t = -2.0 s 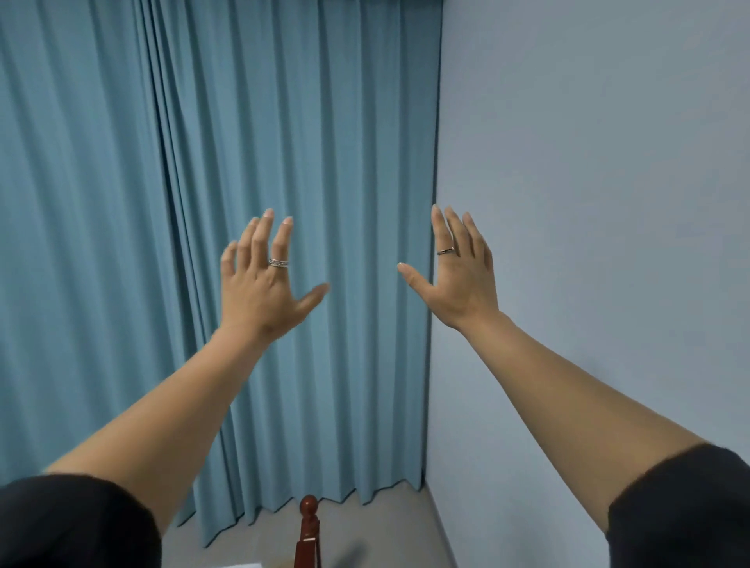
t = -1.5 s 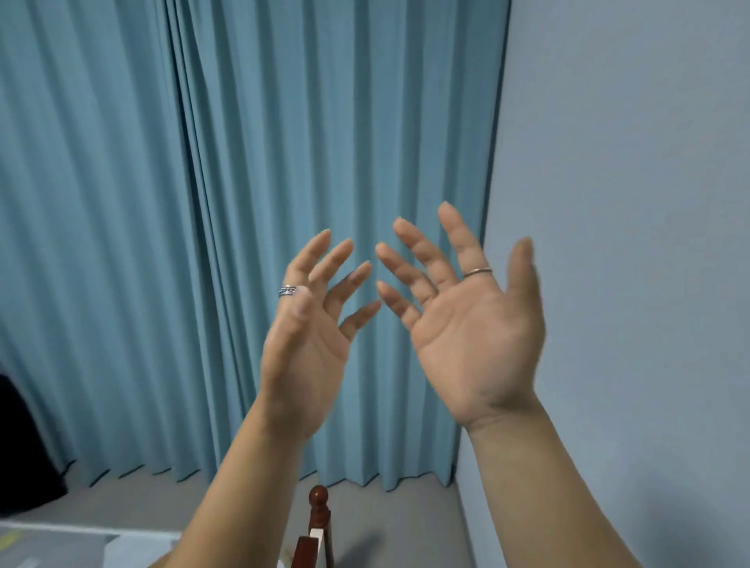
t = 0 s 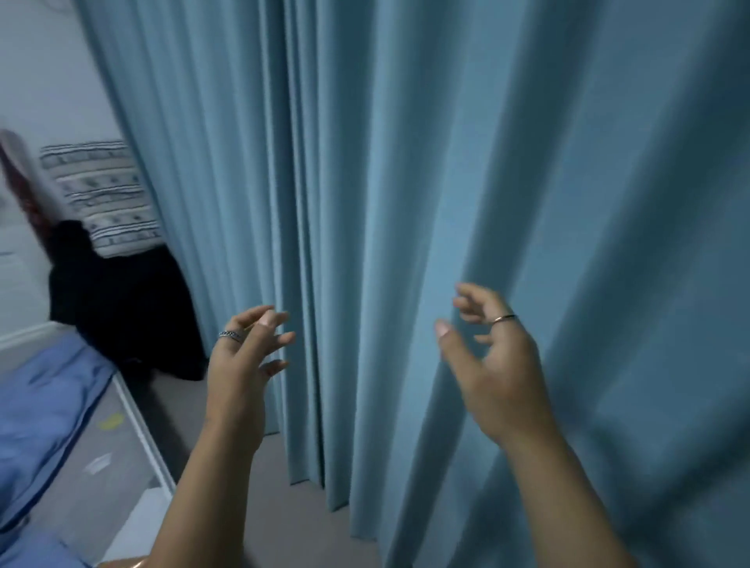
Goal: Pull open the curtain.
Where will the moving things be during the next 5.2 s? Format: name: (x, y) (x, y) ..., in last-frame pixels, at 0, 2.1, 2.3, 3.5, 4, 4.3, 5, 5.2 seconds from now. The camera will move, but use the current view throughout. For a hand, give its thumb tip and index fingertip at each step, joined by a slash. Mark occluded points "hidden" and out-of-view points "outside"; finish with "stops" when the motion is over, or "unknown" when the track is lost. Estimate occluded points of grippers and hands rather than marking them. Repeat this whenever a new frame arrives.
teal curtain panel: (516, 246) hidden hidden (427, 190) (422, 184) (419, 180) (412, 172) (409, 146)

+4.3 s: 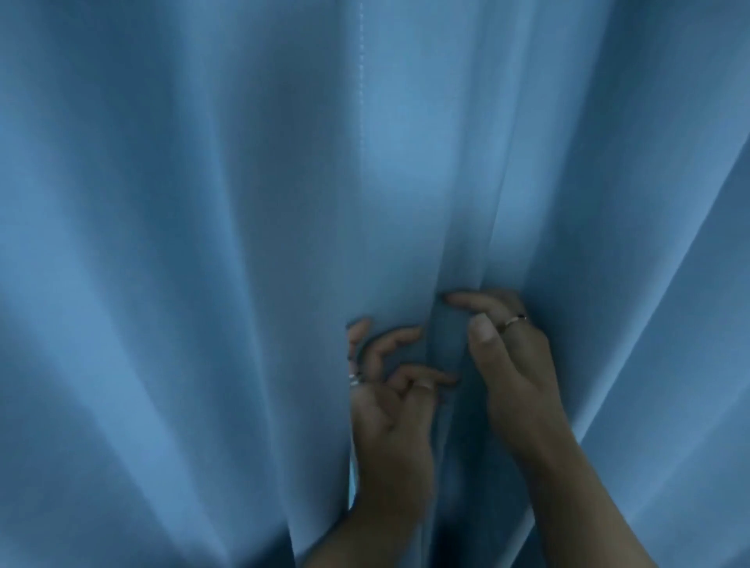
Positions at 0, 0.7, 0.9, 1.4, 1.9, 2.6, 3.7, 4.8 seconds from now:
teal curtain panel: (542, 259) (527, 249) (567, 204) (671, 139) outside outside outside outside

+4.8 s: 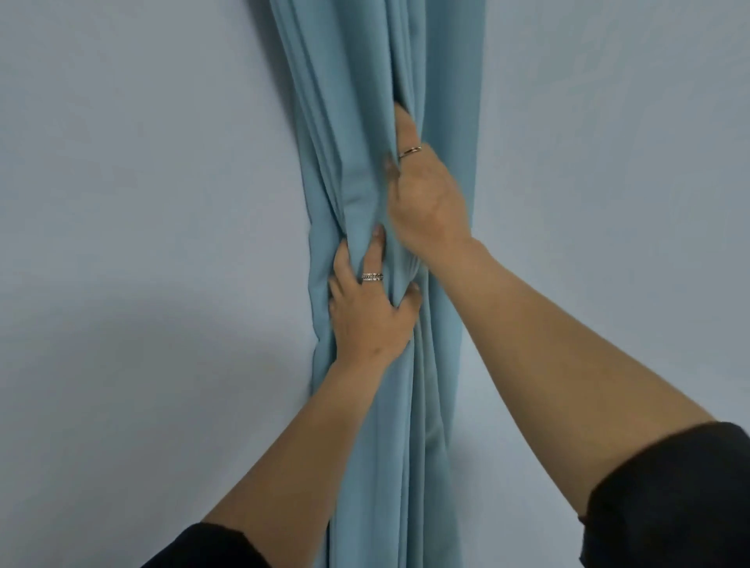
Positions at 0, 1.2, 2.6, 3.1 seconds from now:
teal curtain panel: (387, 246) (420, 261) (424, 229) (383, 253)
left hand: (418, 279)/(379, 229) (404, 211)/(377, 181) (456, 155)/(425, 119) (359, 246)/(336, 198)
right hand: (392, 161)/(391, 101) (437, 193)/(439, 149) (438, 226)/(460, 179) (372, 292)/(432, 234)

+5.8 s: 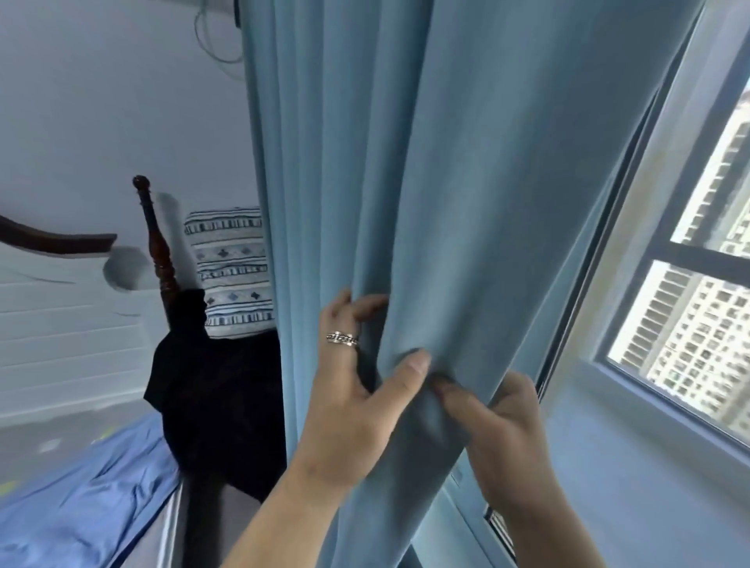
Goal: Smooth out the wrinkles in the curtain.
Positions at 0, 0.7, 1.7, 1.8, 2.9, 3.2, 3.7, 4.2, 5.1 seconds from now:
teal curtain panel: (434, 234) (401, 247) (249, 177) (250, 174) (263, 158) (253, 160) (261, 161) stops
left hand: (420, 347)/(402, 306) (410, 329)/(404, 319) (280, 230)/(271, 225) (279, 224)/(269, 218) (282, 199)/(277, 181) (274, 198)/(265, 185) (273, 191)/(264, 178) (267, 183)/(259, 173) (260, 189)/(259, 186)
right hand: (431, 379)/(425, 372) (381, 309)/(450, 234) (258, 205)/(294, 177) (261, 203)/(294, 175) (278, 179)/(302, 163) (257, 182)/(288, 169) (268, 181)/(285, 163) (261, 171)/(277, 154) (258, 169)/(270, 162)

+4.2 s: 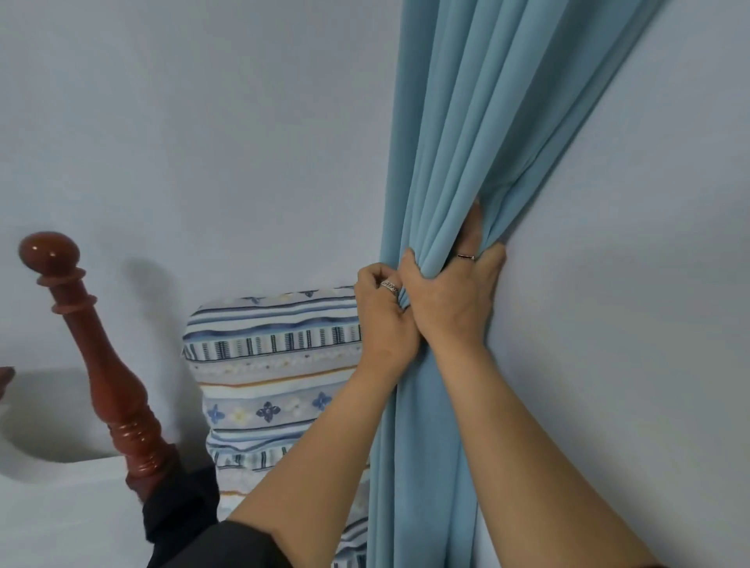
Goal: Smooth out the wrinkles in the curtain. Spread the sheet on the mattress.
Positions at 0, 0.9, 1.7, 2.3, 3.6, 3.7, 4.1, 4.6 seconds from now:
teal curtain panel: (451, 223) (382, 195) (392, 134) (403, 150) (433, 355) (435, 393) outside outside
left hand: (417, 280)/(411, 266) (359, 245)/(358, 238) (398, 187)/(361, 158) (400, 128)/(377, 70) (425, 489)/(402, 428) (409, 547)/(382, 481) outside outside
right hand: (409, 249)/(482, 194) (364, 202)/(392, 185) (383, 59)/outside (387, 43)/(419, 1) (418, 498)/(461, 455) (413, 561)/(423, 528) outside outside

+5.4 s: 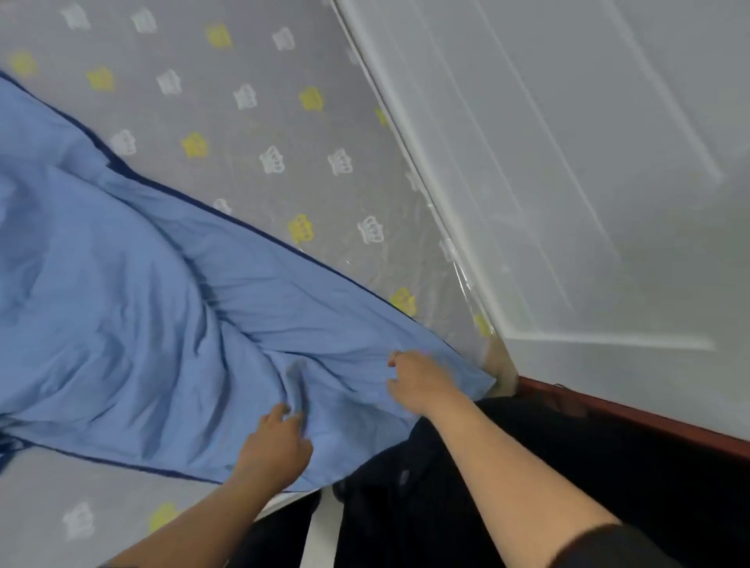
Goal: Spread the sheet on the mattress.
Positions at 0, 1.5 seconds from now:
blue bed sheet: (152, 322) (358, 314)
left hand: (305, 438)/(302, 421) (409, 279)/(412, 262)
right hand: (394, 374)/(392, 362) (493, 352)/(508, 358)

